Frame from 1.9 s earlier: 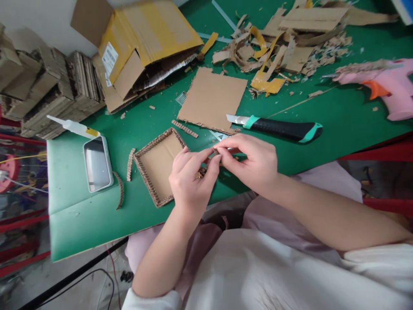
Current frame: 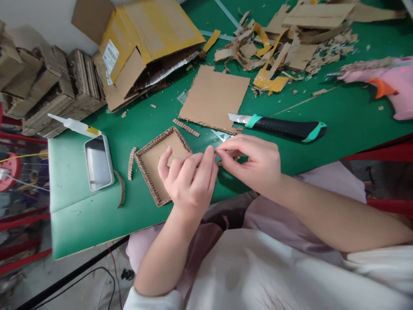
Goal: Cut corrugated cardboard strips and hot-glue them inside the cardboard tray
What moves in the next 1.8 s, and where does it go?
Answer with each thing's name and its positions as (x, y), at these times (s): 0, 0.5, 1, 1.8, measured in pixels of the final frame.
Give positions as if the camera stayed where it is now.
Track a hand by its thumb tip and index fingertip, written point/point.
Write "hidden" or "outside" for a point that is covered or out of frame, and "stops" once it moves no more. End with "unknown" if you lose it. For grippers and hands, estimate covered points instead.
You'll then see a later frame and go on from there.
thin corrugated cardboard strip: (216, 153) (215, 157) (197, 159) (167, 163)
left hand: (209, 159)/(218, 149) (210, 155)/(214, 150) (180, 148)/(183, 135) (132, 156)/(132, 147)
right hand: (220, 150)/(215, 158) (219, 150)/(218, 156) (233, 152)/(226, 153) (187, 168)/(189, 162)

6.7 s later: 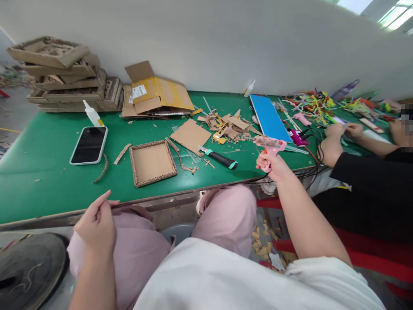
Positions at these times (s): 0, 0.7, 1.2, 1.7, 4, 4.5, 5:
pink hot glue gun: (271, 146) (270, 145) (259, 142) (254, 140) (238, 179) (226, 156) (209, 143)
square cardboard tray: (153, 163) (153, 163) (153, 163) (153, 163) (153, 163) (153, 164) (150, 174)
left hand: (105, 201)/(107, 191) (108, 201)/(110, 190) (109, 199)/(111, 189) (108, 200)/(110, 190) (241, 215)/(241, 252) (137, 167)/(137, 163) (126, 171)/(127, 156)
right hand: (258, 155)/(267, 160) (256, 154)/(264, 158) (257, 152)/(260, 153) (255, 149)/(260, 147) unknown

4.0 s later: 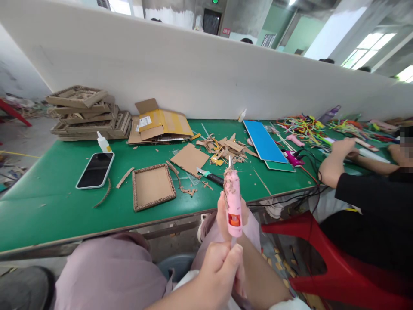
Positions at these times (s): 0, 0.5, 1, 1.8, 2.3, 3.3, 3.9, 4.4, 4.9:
pink hot glue gun: (233, 202) (222, 180) (205, 168) (196, 169) (193, 174) (185, 177) (181, 183) (184, 183) (192, 180)
square cardboard tray: (154, 187) (154, 187) (150, 197) (161, 198) stops
flat cardboard strip: (125, 177) (125, 177) (125, 177) (125, 177) (125, 177) (136, 170) (142, 171) (144, 172) (146, 172)
left hand: (237, 241)/(240, 286) (138, 191)/(139, 186) (128, 194)/(130, 180) (141, 204)/(144, 190) (107, 194)/(109, 194) (133, 171)/(140, 173) (140, 172)/(146, 175) (142, 174)/(145, 178) (143, 174)/(146, 179)

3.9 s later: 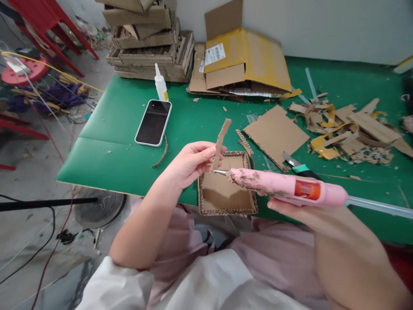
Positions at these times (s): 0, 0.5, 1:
pink hot glue gun: (289, 188) (293, 188) (301, 183)
left hand: (219, 147)/(223, 151) (224, 152)/(220, 155) (225, 154)/(221, 157)
right hand: (262, 203)/(251, 187) (263, 200)/(258, 192) (266, 193)/(265, 184)

